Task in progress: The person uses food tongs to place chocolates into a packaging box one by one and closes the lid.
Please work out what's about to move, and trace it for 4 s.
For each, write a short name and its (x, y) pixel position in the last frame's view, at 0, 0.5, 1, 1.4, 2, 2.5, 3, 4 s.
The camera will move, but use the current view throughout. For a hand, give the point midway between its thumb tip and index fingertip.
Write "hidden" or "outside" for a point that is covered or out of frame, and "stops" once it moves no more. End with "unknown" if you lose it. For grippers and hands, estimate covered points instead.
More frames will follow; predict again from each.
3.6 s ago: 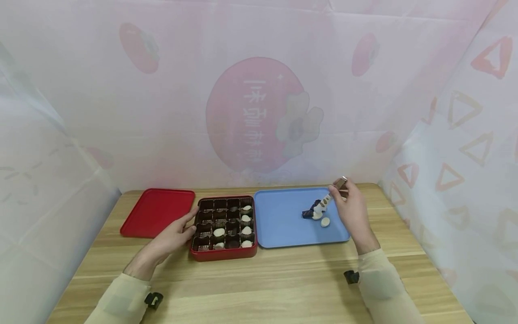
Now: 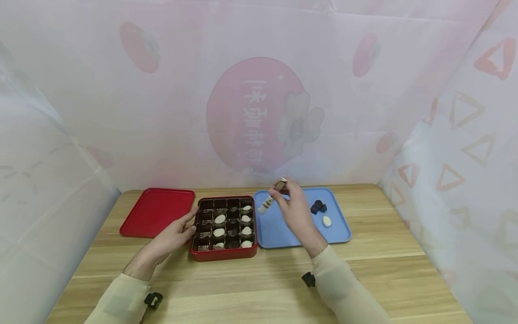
small food tongs: (273, 196) (302, 195) (322, 199) (330, 203) (334, 205) (318, 199) (281, 192) (237, 192)
white oval chocolate: (327, 221) (327, 221) (327, 221) (327, 221) (330, 220) (311, 214) (272, 205) (223, 201)
right hand: (263, 190) (294, 188) (314, 192) (320, 196) (324, 197) (308, 192) (273, 186) (232, 187)

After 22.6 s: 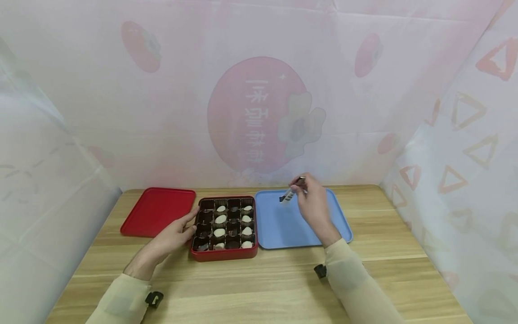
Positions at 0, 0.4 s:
small food tongs: (292, 191) (264, 190)
dark round chocolate: (282, 199) (254, 197)
right hand: (284, 184) (256, 184)

